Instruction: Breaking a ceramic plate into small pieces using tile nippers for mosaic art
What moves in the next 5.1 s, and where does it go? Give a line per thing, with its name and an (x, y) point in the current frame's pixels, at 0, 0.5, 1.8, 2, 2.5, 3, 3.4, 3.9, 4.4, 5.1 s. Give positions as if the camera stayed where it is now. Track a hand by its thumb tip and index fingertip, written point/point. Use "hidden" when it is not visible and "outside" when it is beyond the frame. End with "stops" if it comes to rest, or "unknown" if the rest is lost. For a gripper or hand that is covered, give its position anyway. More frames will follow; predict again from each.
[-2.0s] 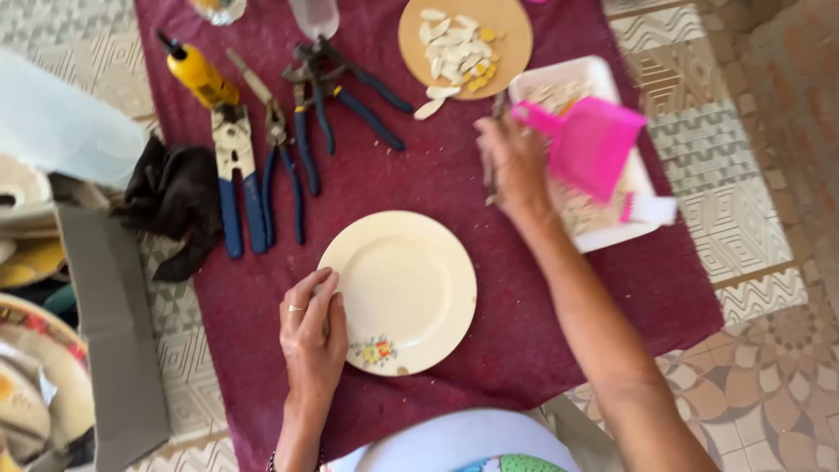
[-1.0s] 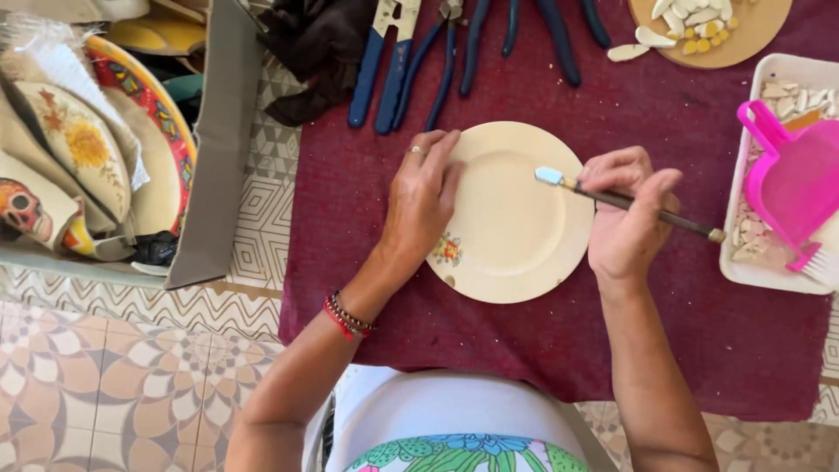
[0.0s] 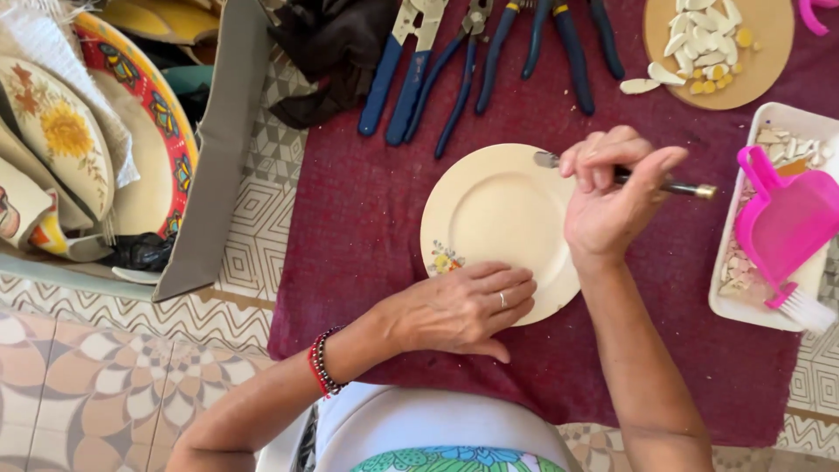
pen-style glass cutter: (625, 176) (615, 172) (596, 156) (568, 162) (541, 161) (542, 153) (530, 158) stops
left hand: (516, 362)/(530, 304) (521, 317)/(530, 292) (485, 354)/(538, 270) (464, 337)/(525, 266) (474, 328)/(513, 263) (473, 335)/(511, 261) (475, 330)/(511, 259) stops
right hand: (678, 157)/(588, 163) (659, 144)/(576, 153) (636, 131)/(572, 167) (605, 143)/(560, 176) (571, 149)/(527, 185) (581, 137)/(540, 171) (551, 145)/(527, 173) (542, 150)/(521, 177) (554, 141)/(529, 172) (543, 137)/(523, 173)

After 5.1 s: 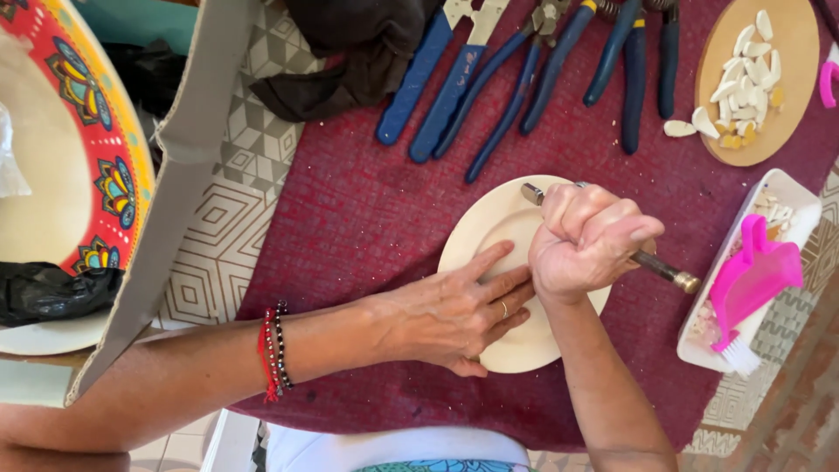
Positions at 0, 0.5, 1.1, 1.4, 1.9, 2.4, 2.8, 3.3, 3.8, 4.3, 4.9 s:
pen-style glass cutter: (610, 237) (614, 244) (613, 255) (614, 257) (612, 264) (608, 270) (602, 270) (605, 274) (605, 279) (609, 290) (606, 327)
left hand: (482, 376)/(527, 308) (480, 366)/(527, 311) (479, 364)/(526, 308) (480, 366)/(525, 309) (480, 366)/(525, 309) (479, 365)/(527, 309) (476, 363)/(523, 306) (481, 363)/(495, 310) (483, 362)/(494, 312) stops
right hand: (651, 226)/(592, 244) (660, 227)/(594, 248) (662, 238)/(597, 258) (662, 240)/(599, 262) (657, 243)/(596, 266) (649, 250)/(592, 272) (635, 246)/(582, 271) (643, 251)/(588, 277) (643, 256)/(589, 283) (650, 267)/(596, 291) (645, 308)/(590, 330)

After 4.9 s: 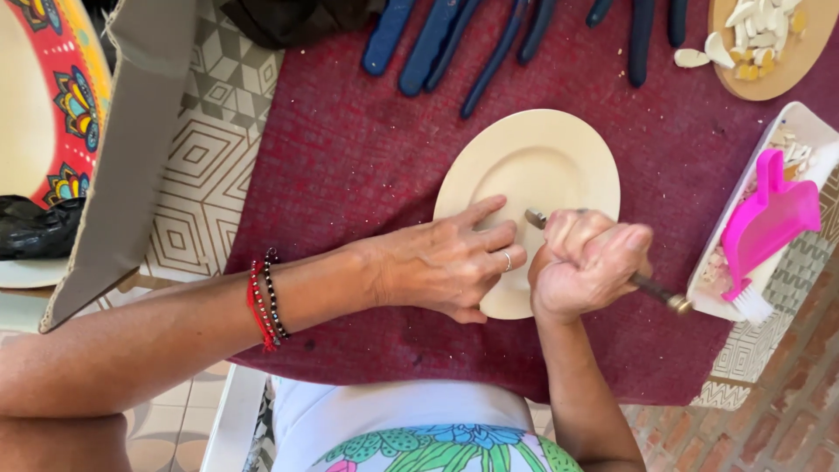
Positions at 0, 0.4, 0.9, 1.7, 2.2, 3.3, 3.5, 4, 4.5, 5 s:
cream ceramic plate: (527, 212) (527, 213) (527, 213) (531, 217) (551, 225) stops
pen-style glass cutter: (607, 261) (608, 286) (610, 315) (608, 342) (609, 354) (594, 373) (596, 372) (594, 371) (596, 379) (599, 379)
left hand: (481, 313)/(488, 261) (484, 315)/(488, 261) (484, 316)/(484, 261) (525, 177)/(495, 117) (554, 176)/(522, 153) (551, 175)/(530, 153) (550, 176)/(540, 136) (550, 176)/(533, 143) (549, 176)/(529, 153) (550, 175)/(554, 127)
right hand: (648, 237)/(591, 266) (643, 263)/(590, 287) (643, 294)/(596, 318) (638, 320)/(594, 336) (634, 331)/(596, 346) (620, 364)/(575, 366) (627, 366)/(576, 365) (626, 367)/(577, 364) (626, 374)/(576, 372) (623, 366)/(583, 368)

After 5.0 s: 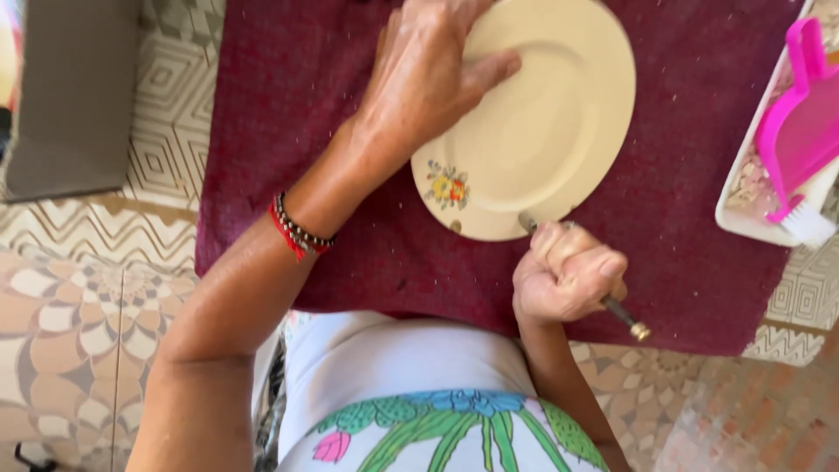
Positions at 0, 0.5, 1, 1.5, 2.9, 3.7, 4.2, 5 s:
cream ceramic plate: (523, 115) (528, 111) (529, 116) (520, 143) (518, 149) (544, 133) (548, 138) (548, 138)
pen-style glass cutter: (583, 277) (583, 288) (584, 307) outside outside outside outside outside
silver tile pliers with blue handles: outside outside outside outside outside outside (754, 144) (786, 140)
left hand: (511, 60)/(506, 0) (513, 57)/(502, 19) (513, 55)/(477, 31) (497, 73)/(470, 41) (453, 52)/(444, 63) (511, 85)/(511, 3) (536, 31)/outside outside
right hand: (611, 261)/(573, 277) (610, 276)/(568, 291) (590, 310)/(571, 318) outside outside (638, 27)/outside (654, 200)/(665, 192) (644, 219)/(663, 214)

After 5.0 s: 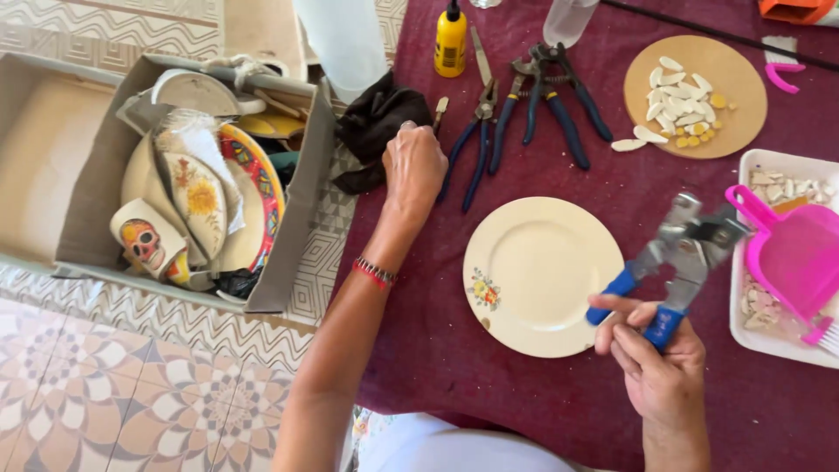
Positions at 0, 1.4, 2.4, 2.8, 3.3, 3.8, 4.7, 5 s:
cream ceramic plate: (545, 277) (540, 145) (520, 118) (498, 134) (501, 175) (531, 219) (537, 242) (528, 234)
silver tile pliers with blue handles: (671, 269) (612, 348) (566, 297) (561, 293) (564, 302) (586, 336) (586, 366) (569, 356)
left hand: (425, 144)/(428, 148) (449, 161)/(447, 167) (425, 148)/(423, 147) (416, 181)/(411, 174) (441, 199)/(430, 188) (479, 227)/(471, 220) (482, 278)/(477, 286) (627, 395)/(591, 415)
right hand: (624, 329)/(630, 323) (624, 423)/(630, 418) (587, 361)/(569, 325) (575, 370)/(571, 356) (592, 365)/(574, 354) (615, 404)/(604, 396) (593, 447)/(577, 413) (566, 446)/(538, 406)

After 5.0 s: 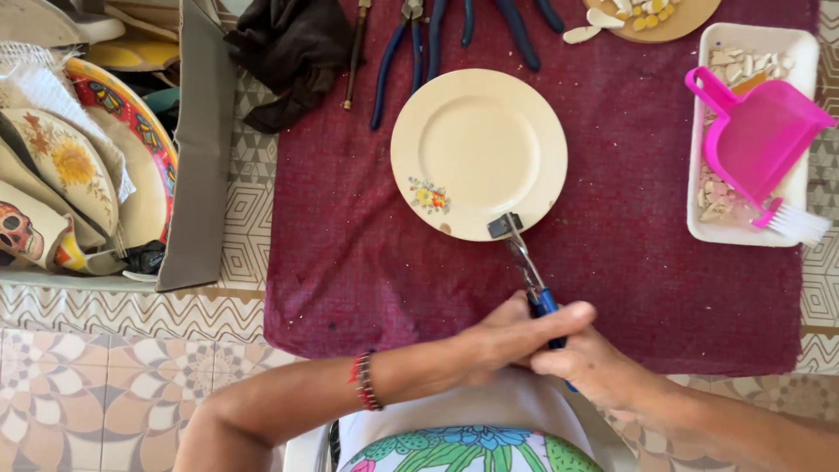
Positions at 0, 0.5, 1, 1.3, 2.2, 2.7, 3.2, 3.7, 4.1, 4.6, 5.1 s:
cream ceramic plate: (478, 155) (480, 156) (482, 144) (482, 144) (482, 144) (482, 144) (481, 137) (486, 142) (481, 141) (525, 97) (505, 140)
silver tile pliers with blue handles: (531, 279) (531, 276) (525, 276) (536, 266) (639, 217) (616, 216) (617, 224) (610, 226) (658, 229) (679, 242) (683, 245)
plate shard with flower print: hidden hidden (442, 226) (442, 226) (442, 226) (438, 213) (419, 202) (419, 210) stops
left hand: (590, 310)/(556, 335) (589, 310)/(567, 336) (582, 304)/(575, 323) (558, 319)/(551, 287) (505, 299)/(509, 300) (484, 250)/(474, 232) (443, 213)/(424, 189) (449, 113)/(415, 77) (451, 98)/(434, 97) (459, 154)/(422, 62) (528, 200)/(512, 160)
right hand: (535, 366)/(505, 331) (528, 364)/(519, 339) (532, 359)/(519, 331) (577, 323)/(560, 268) (644, 259)/(652, 272) (595, 255)/(620, 250) (513, 218)/(510, 200) (590, 277)/(638, 250) (652, 259)/(663, 291) (660, 292)/(640, 312) (623, 315)/(654, 312)

